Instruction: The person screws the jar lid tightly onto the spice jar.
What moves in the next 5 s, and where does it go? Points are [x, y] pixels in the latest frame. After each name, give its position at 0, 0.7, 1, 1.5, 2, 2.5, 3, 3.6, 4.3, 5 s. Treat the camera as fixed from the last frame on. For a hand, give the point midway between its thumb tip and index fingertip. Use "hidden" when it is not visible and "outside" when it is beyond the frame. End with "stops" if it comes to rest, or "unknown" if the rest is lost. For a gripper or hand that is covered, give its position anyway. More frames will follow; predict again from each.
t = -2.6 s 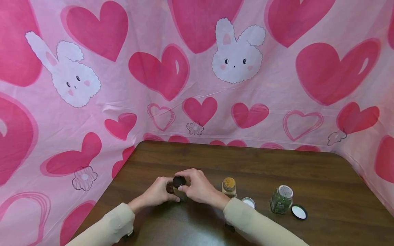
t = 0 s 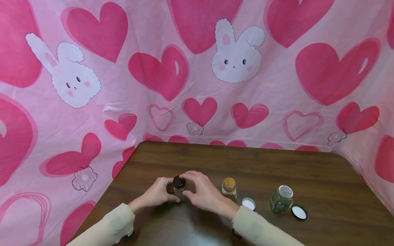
left hand: [182, 196] [181, 197] [182, 192] [169, 182] [177, 189] [205, 206] [217, 211] [222, 211] [223, 207] [223, 198]
right hand: [180, 187] [189, 194] [195, 196] [212, 202] [216, 203] [222, 205] [228, 209] [235, 209] [239, 206] [241, 203]

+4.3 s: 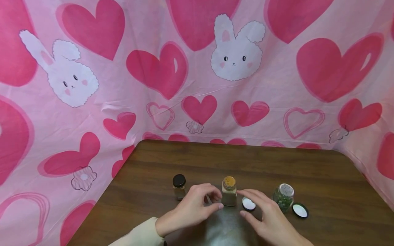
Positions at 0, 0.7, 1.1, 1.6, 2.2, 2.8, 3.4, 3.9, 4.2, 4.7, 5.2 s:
left hand: [223, 206] [223, 197] [224, 193] [227, 193] [228, 194] [228, 195] [228, 196] [228, 197] stops

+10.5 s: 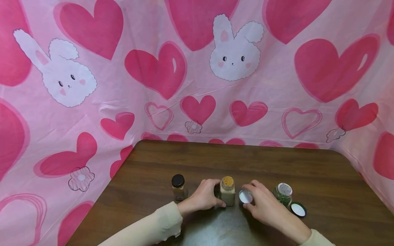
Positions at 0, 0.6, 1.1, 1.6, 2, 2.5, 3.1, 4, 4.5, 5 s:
silver jar lid: [246, 196] [246, 195] [246, 191] [245, 188] [243, 186] [242, 185] [241, 184] [241, 183] [239, 182] [238, 181]
right hand: [242, 201] [243, 199] [244, 196] [242, 192] [240, 190] [238, 189] [237, 187] [237, 184] [235, 182] [234, 181]

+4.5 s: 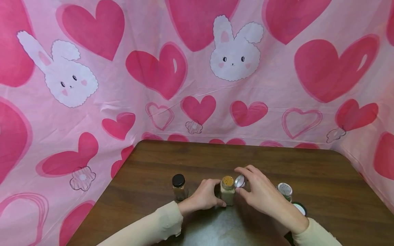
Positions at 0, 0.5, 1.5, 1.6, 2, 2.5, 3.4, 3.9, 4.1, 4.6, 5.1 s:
silver jar lid: [239, 182] [238, 180] [236, 180] [235, 180] [233, 180] [230, 180] [228, 180] stops
right hand: [236, 182] [234, 181] [231, 180] [231, 180] [229, 180] [227, 181] [226, 182] stops

